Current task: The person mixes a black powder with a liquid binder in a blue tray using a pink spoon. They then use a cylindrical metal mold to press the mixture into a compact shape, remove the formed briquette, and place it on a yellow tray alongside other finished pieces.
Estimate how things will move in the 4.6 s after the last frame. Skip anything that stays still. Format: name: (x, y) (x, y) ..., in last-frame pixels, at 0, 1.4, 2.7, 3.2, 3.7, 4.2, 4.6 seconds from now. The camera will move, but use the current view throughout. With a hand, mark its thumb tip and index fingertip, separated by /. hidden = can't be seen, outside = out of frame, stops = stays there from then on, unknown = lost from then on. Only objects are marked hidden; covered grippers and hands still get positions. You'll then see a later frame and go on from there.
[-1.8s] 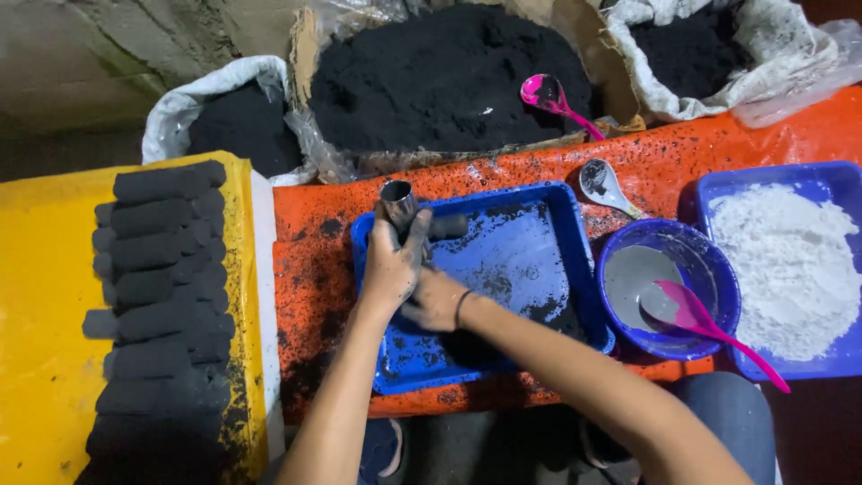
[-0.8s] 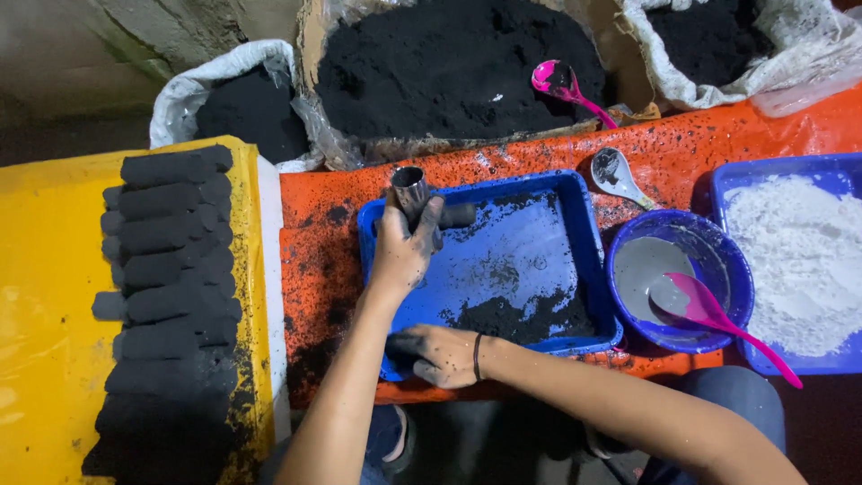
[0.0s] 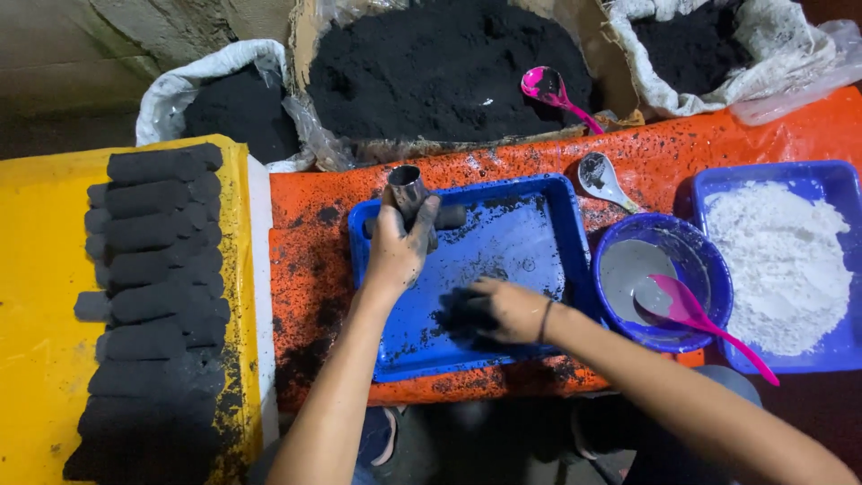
cylindrical metal mold: (407, 193) (419, 196) (419, 202) (432, 267) (437, 273) (461, 271) (457, 274)
left hand: (434, 200)/(426, 205) (448, 204)/(437, 210) (450, 209)/(436, 212) (428, 290)/(417, 259) (423, 298)/(426, 262) (475, 292)/(458, 249) (471, 295)/(457, 250)
right hand: (472, 329)/(463, 315) (515, 333)/(532, 287) (527, 285)/(526, 275) (515, 333)/(502, 323) (482, 345)/(486, 337) (506, 303)/(532, 259) (495, 325)/(489, 294)

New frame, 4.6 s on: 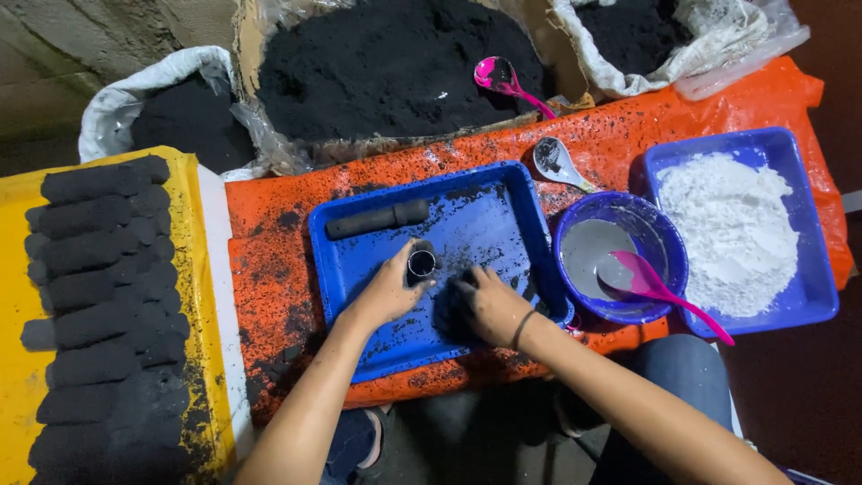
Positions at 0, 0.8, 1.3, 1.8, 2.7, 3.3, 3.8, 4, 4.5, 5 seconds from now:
left hand: (434, 286)/(419, 243) (432, 288)/(422, 247) (437, 289)/(421, 248) (439, 287)/(424, 246) (434, 287)/(424, 247) (424, 300)/(421, 253) (422, 288)/(428, 257) (423, 284)/(430, 259) (427, 296)/(431, 249) (431, 290)/(424, 247)
right hand: (464, 315)/(456, 285) (512, 319)/(518, 331) (494, 315)/(491, 319) (508, 327)/(519, 297) (510, 313)/(510, 312) (421, 254)/(433, 243) (429, 285)/(425, 269) (438, 280)/(433, 266) (467, 268)/(451, 252) (497, 322)/(489, 312)

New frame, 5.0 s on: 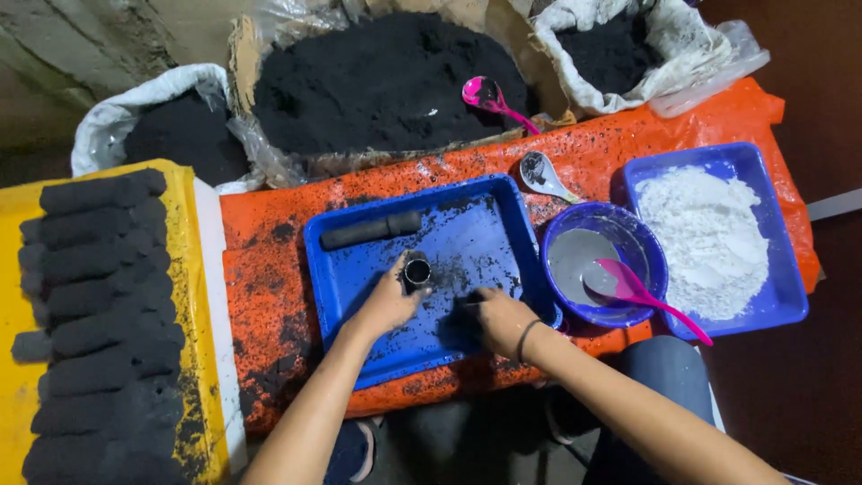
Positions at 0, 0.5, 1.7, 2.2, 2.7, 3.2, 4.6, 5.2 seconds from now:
right hand: (487, 327)/(479, 317) (502, 293)/(495, 265) (501, 310)/(506, 311) (494, 322)/(492, 324) (462, 325)/(469, 318) (419, 280)/(413, 259) (457, 335)/(433, 312) (473, 335)/(476, 314)

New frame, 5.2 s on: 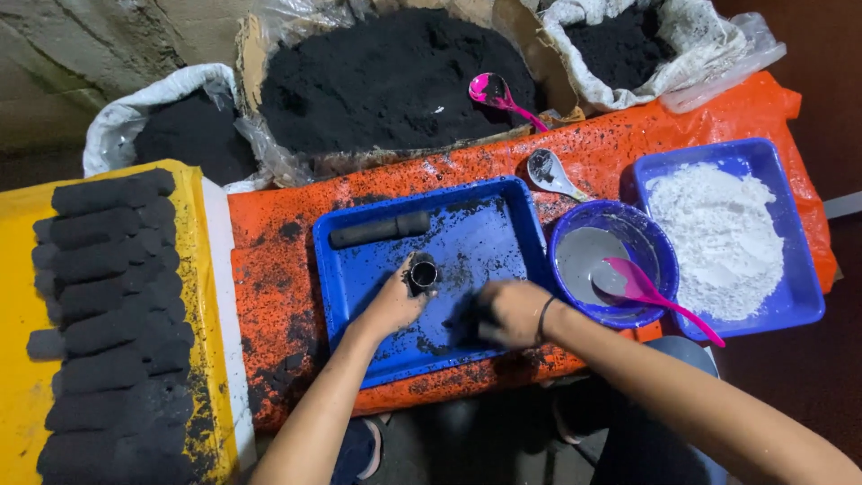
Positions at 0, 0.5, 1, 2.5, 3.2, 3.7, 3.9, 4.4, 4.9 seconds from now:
right hand: (480, 335)/(484, 314) (515, 326)/(518, 320) (479, 344)/(485, 341) (497, 307)/(495, 294) (509, 336)/(517, 330) (472, 321)/(481, 304) (476, 325)/(474, 299) (450, 218)/(483, 198) (472, 215)/(476, 206)

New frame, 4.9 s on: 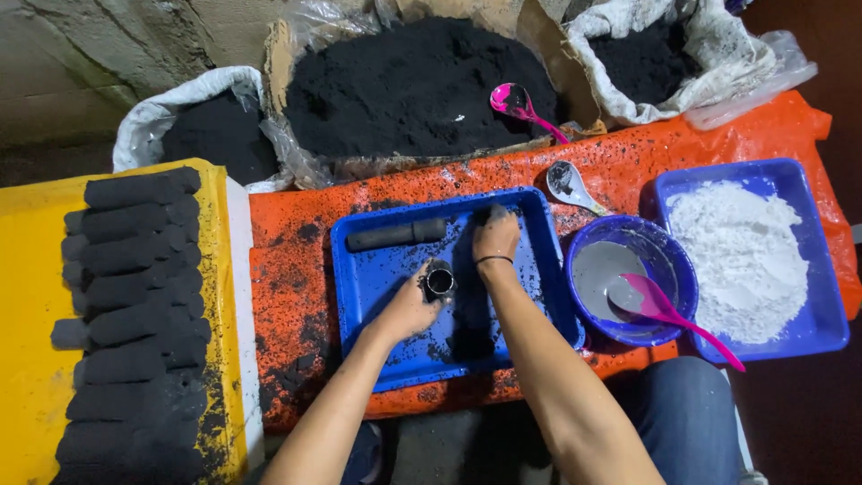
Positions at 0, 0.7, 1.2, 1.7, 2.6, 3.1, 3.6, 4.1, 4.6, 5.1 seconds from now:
left hand: (443, 302)/(445, 265) (445, 303)/(447, 268) (443, 305)/(446, 267) (438, 306)/(443, 270) (441, 303)/(444, 266) (438, 310)/(450, 268) (448, 299)/(446, 293) (447, 309)/(447, 274) (439, 304)/(446, 267) (439, 306)/(443, 269)
right hand: (486, 224)/(491, 216) (436, 286)/(437, 272) (473, 360)/(460, 353) (499, 349)/(504, 355) (499, 351)/(492, 343) (452, 280)/(446, 273) (455, 284)/(450, 284) (451, 282)/(463, 275) (503, 357)/(499, 353) (487, 343)/(486, 344)

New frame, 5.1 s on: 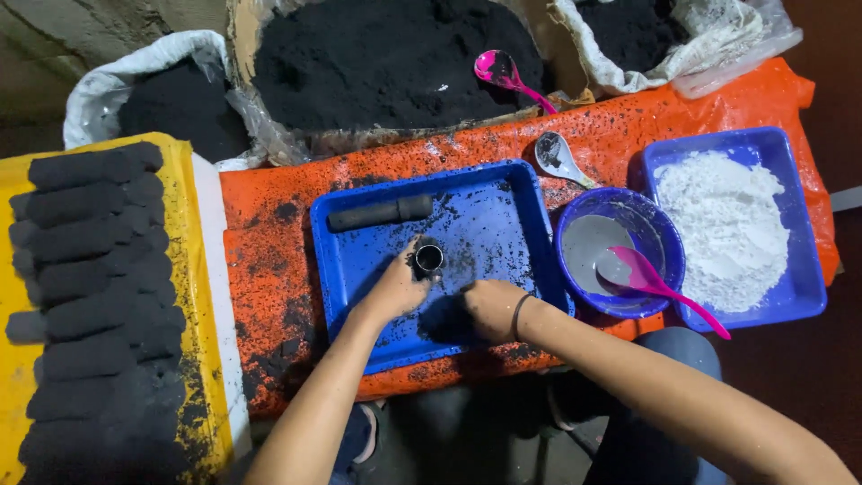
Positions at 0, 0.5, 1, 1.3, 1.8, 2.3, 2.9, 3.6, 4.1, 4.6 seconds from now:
right hand: (476, 318)/(475, 319) (483, 331)/(491, 340) (493, 304)/(484, 308) (515, 313)/(503, 316) (517, 323)/(505, 304) (505, 325)/(511, 286) (496, 318)/(490, 318) (432, 260)/(425, 247) (437, 330)/(434, 322) (460, 339)/(458, 340)

